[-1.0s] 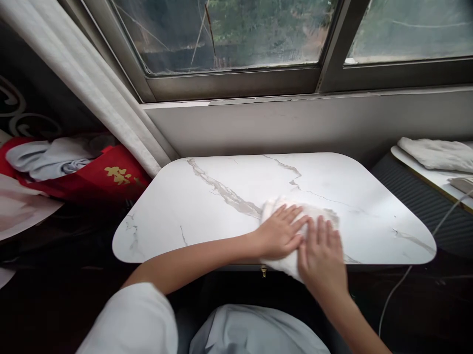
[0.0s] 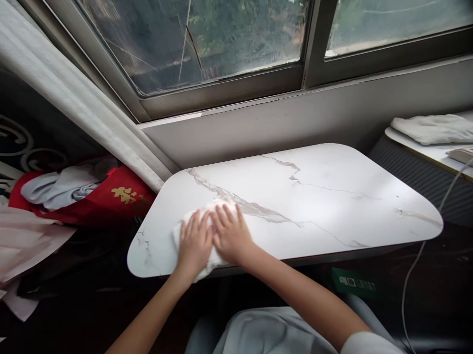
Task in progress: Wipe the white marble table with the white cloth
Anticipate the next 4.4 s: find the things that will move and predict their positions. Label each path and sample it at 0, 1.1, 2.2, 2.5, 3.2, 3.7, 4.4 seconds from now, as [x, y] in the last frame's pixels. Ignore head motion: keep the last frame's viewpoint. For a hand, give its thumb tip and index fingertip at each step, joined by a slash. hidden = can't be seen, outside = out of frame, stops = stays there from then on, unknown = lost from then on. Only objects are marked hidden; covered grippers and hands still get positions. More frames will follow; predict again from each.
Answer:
white cloth: [209, 236] [316, 191] [195, 203] [269, 182] [346, 169] [246, 166] [191, 180]
left hand: [209, 227]/[210, 212] [321, 180]/[320, 173] [193, 194]/[197, 187] [267, 174]/[268, 168] [348, 158]/[349, 153] [246, 160]/[249, 155] [189, 173]/[191, 168]

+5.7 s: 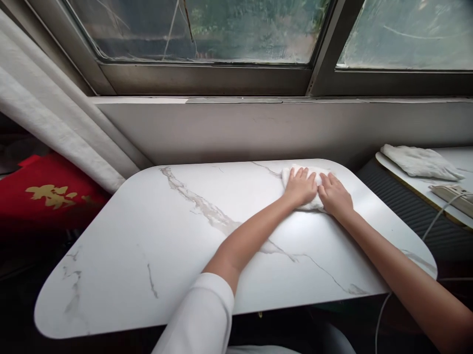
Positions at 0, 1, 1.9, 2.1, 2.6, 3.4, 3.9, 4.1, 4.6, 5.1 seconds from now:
white cloth: [310, 189] [150, 225] [362, 214] [351, 218] [192, 219] [186, 276] [361, 236] [383, 236] [335, 255] [109, 296]
left hand: [315, 182]/[313, 173] [154, 215]/[143, 203] [368, 211]/[368, 197] [357, 217]/[359, 201] [188, 210]/[193, 195] [190, 262]/[186, 237] [376, 227]/[354, 204] [403, 232]/[389, 211] [347, 256]/[345, 230] [107, 287]/[129, 252]

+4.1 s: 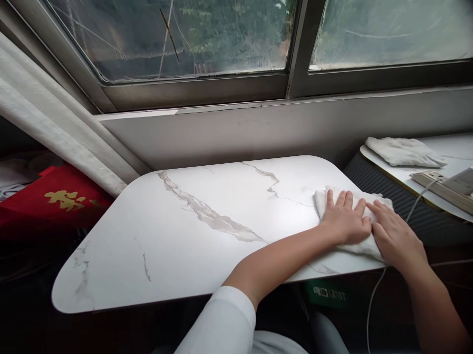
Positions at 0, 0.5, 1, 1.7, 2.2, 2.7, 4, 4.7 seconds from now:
white cloth: [358, 222] [308, 239] [110, 279] [215, 218] [339, 198] [307, 188] [189, 178] [322, 176]
left hand: [372, 216]/[363, 199] [315, 238]/[317, 217] [109, 271]/[127, 244] [214, 211]/[215, 197] [345, 190]/[342, 180] [310, 181]/[310, 172] [189, 172]/[191, 166] [327, 168]/[324, 161]
right hand: [372, 219]/[364, 201] [314, 245]/[319, 223] [106, 277]/[125, 241] [219, 214]/[217, 197] unknown

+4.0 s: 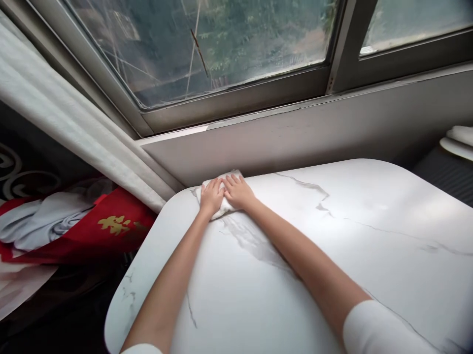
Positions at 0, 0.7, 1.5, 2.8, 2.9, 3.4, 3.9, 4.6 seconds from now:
white cloth: [222, 194] [391, 185] outside [367, 305] [362, 318] [287, 196] [282, 182] [298, 326]
left hand: [222, 187]/[223, 180] [401, 174]/[391, 164] outside [385, 297]/[372, 250] [372, 304]/[362, 257] [287, 182]/[285, 174] [282, 172]/[280, 167] [295, 299]/[291, 260]
right hand: [225, 191]/[224, 179] [408, 178]/[395, 167] outside [379, 298]/[372, 258] [371, 309]/[363, 266] [293, 187]/[287, 175] [288, 176]/[283, 167] [306, 317]/[289, 271]

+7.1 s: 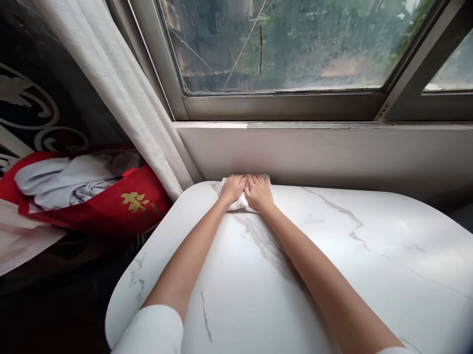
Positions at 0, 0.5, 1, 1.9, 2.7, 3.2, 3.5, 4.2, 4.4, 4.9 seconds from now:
white cloth: [245, 194] [227, 235] [159, 305] [209, 195] [186, 316] [226, 204] [236, 195] [257, 316] [272, 351] [271, 209]
left hand: [244, 179]/[248, 179] [223, 216]/[227, 205] [159, 269]/[175, 247] [208, 183]/[215, 179] [188, 280]/[200, 252] [225, 191]/[228, 185] [235, 186]/[238, 180] [258, 291]/[264, 256] [267, 319]/[272, 278] [274, 198]/[275, 189]
right hand: [248, 185]/[247, 179] [224, 229]/[227, 209] [146, 307]/[165, 261] [207, 189]/[211, 181] [180, 323]/[188, 270] [227, 197]/[226, 186] [238, 191]/[238, 180] [260, 310]/[253, 264] [270, 331]/[262, 276] [279, 200]/[276, 187]

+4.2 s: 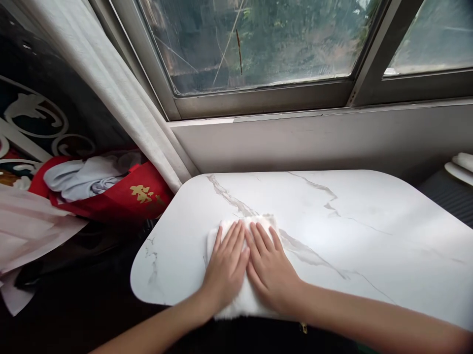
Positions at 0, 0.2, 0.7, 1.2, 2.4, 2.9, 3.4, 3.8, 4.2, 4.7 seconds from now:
white cloth: [244, 265] [254, 283] [260, 192] [268, 183] [293, 206] [292, 185] [316, 250] [333, 255] [317, 189] [328, 196]
left hand: [245, 249]/[249, 223] [251, 267]/[254, 236] [260, 182]/[262, 175] [268, 174]/[271, 169] [292, 192]/[296, 184] [288, 176]/[292, 171] [319, 233]/[315, 216] [343, 238]/[334, 218] [324, 180]/[317, 172] [339, 185]/[326, 176]
right hand: [246, 260]/[240, 230] [253, 272]/[248, 238] [265, 184]/[263, 174] [274, 176]/[273, 168] [298, 194]/[294, 185] [296, 178]/[292, 173] [320, 239]/[313, 216] [336, 241]/[327, 216] [321, 181]/[315, 173] [333, 187]/[326, 178]

